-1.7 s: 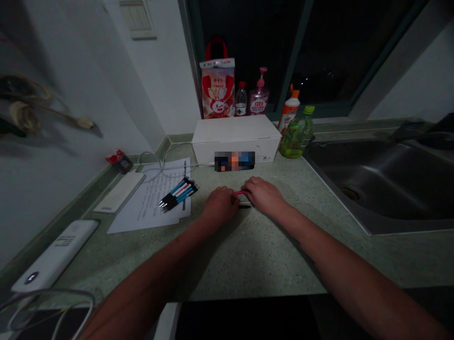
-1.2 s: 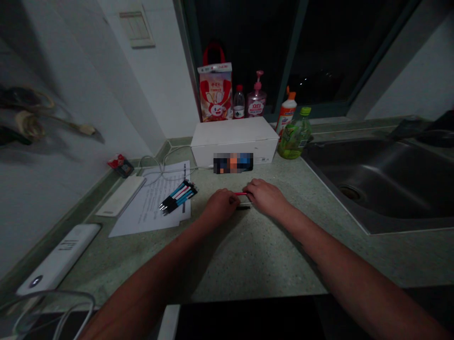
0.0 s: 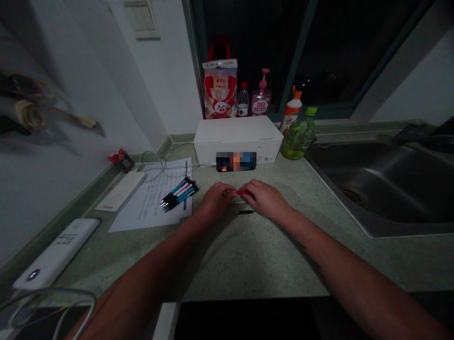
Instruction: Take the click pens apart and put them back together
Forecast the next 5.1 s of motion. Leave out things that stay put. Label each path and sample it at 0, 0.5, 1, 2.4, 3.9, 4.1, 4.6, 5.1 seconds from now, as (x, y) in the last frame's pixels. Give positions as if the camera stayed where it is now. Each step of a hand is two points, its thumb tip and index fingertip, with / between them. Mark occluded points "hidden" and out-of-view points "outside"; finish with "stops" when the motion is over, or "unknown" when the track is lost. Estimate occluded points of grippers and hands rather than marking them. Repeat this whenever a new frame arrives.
red click pen barrel: (243, 193) (253, 182) (247, 188) (246, 189) (243, 189) stops
black pen grip with tip: (245, 212) (245, 212) (245, 212) (230, 190) (234, 189) stops
thin white ink refill: (240, 203) (242, 197) (234, 189) (240, 189) hidden hidden hidden hidden
left hand: (232, 195)/(235, 194) (225, 194)/(229, 200) (224, 191)/(230, 192) (227, 193)/(231, 193) stops
right hand: (243, 195)/(242, 194) (254, 184)/(251, 183) (249, 190)/(245, 189) (249, 191)/(239, 187) (243, 191)/(241, 192) stops

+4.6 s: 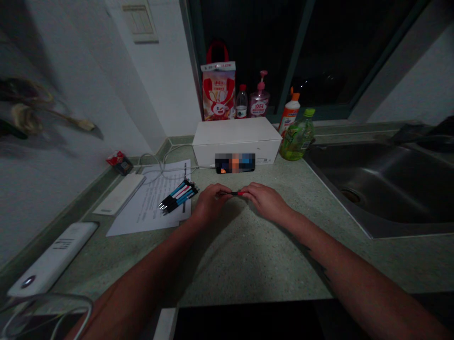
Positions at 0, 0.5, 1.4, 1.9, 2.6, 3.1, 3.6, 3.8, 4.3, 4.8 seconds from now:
red click pen barrel: (242, 194) (243, 194) (247, 193) (246, 190) (237, 192) (245, 179) (273, 172) stops
black pen grip with tip: (233, 194) (233, 194) (236, 209) (236, 203) (247, 193) (255, 186) hidden hidden hidden hidden
left hand: (230, 195)/(230, 194) (228, 194)/(230, 194) (238, 210)/(242, 212) (235, 205)/(240, 206) (224, 193)/(231, 194) (234, 201)/(242, 194) (232, 201)/(240, 197) (230, 198)/(237, 195) (193, 189)/(193, 191) (189, 192)/(191, 192)
right hand: (243, 194)/(240, 195) (244, 193)/(242, 196) (248, 179)/(246, 169) (248, 182)/(247, 173) (254, 181)/(249, 179) (251, 184)/(243, 184) (271, 182)/(271, 178) (269, 185)/(272, 181) (272, 182)/(272, 181) (267, 184)/(268, 179)

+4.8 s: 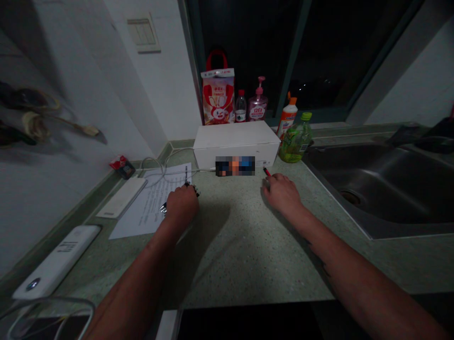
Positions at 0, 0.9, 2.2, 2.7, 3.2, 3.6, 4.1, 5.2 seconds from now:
blue click pen barrel: hidden (239, 194) (239, 196) (241, 197) (242, 198) (242, 198) (255, 181) (241, 194)
black pen grip with tip: hidden (224, 195) (228, 198) (229, 201) (229, 202) (229, 200) (220, 194) (233, 213)
thin white ink refill: hidden hidden hidden hidden hidden hidden (234, 189) (246, 212)
left hand: (189, 195)/(191, 195) (224, 197)/(228, 195) (229, 199)/(234, 198) (232, 203)/(238, 200) (233, 202)/(236, 205) (232, 203)/(236, 203) (223, 195)/(226, 194) (230, 201)/(233, 201)
right hand: (266, 187)/(267, 181) (243, 195)/(239, 196) (242, 197)/(237, 197) (241, 199)/(237, 197) (241, 200)/(238, 200) (242, 199)/(239, 199) (257, 184)/(253, 183) (242, 195)/(239, 193)

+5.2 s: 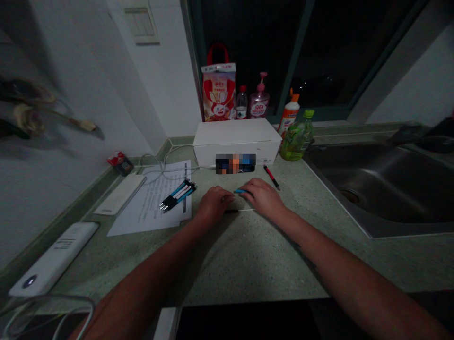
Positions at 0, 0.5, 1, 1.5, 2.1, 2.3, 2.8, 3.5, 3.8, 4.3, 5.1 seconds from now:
black pen grip with tip: (232, 211) (232, 211) (232, 209) (222, 197) (220, 197) (223, 198) (229, 196) (237, 194) stops
thin white ink refill: (246, 211) (246, 211) (245, 210) (243, 191) (243, 196) (241, 205) (239, 204) (235, 201) stops
left hand: (230, 199)/(233, 199) (230, 201)/(233, 201) (232, 209)/(234, 212) (223, 199)/(226, 197) (222, 197)/(225, 198) (225, 199)/(227, 201) (231, 198)/(229, 189) (230, 195)/(232, 196) (228, 195)/(231, 195) (231, 196)/(233, 197) (233, 197)/(235, 199)
right hand: (242, 193)/(240, 191) (243, 195)/(241, 194) (243, 196)/(242, 198) (251, 190)/(248, 192) (253, 193)/(249, 196) (250, 202)/(246, 205) (240, 201)/(234, 194) (245, 192)/(242, 198) (240, 195)/(241, 191) (238, 195)/(239, 196) (238, 197)/(237, 200)

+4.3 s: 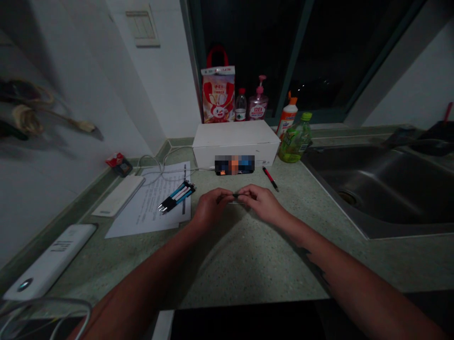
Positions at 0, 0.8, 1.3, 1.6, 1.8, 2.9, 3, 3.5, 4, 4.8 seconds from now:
black pen grip with tip: (238, 195) (237, 197) (241, 212) (242, 213) (242, 201) (241, 194) (237, 196) (241, 195) (242, 202) (244, 212)
left hand: (230, 198)/(232, 198) (232, 199)/(234, 201) (216, 202)/(219, 201) (217, 202)/(220, 203) (227, 199)/(227, 200) (232, 198)/(232, 197) (232, 198)/(232, 197) (231, 198)/(232, 197) (231, 201)/(234, 200) (224, 198)/(227, 202)
right hand: (237, 196)/(238, 198) (237, 199)/(236, 201) (237, 217)/(233, 212) (238, 215)/(238, 215) (240, 205)/(240, 204) (239, 199)/(237, 194) (239, 197)/(238, 199) (239, 199)/(238, 195) (240, 195)/(242, 204) (246, 202)/(245, 205)

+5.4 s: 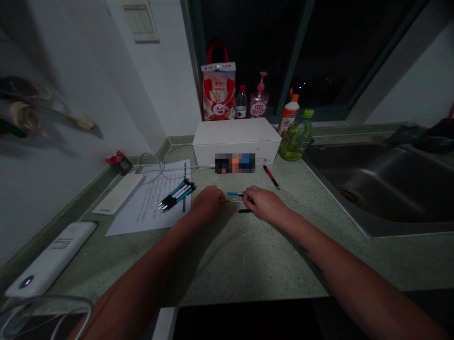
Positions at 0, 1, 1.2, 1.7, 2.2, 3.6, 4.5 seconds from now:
blue click pen barrel: (236, 194) (240, 197) (240, 198) (240, 198) (238, 199) (249, 184) (241, 193)
thin white ink refill: (236, 201) (241, 204) (241, 204) (240, 205) (239, 204) (233, 187) (233, 191)
left hand: (222, 198)/(224, 205) (227, 199)/(230, 203) (227, 199)/(230, 203) (227, 198)/(228, 203) (229, 197)/(232, 203) (219, 188)/(224, 190) (227, 192)/(231, 190)
right hand: (246, 199)/(245, 204) (247, 197)/(244, 198) (249, 197)/(246, 198) (249, 198)/(246, 199) (242, 200)/(240, 200) (254, 186)/(248, 185) (247, 195)/(234, 192)

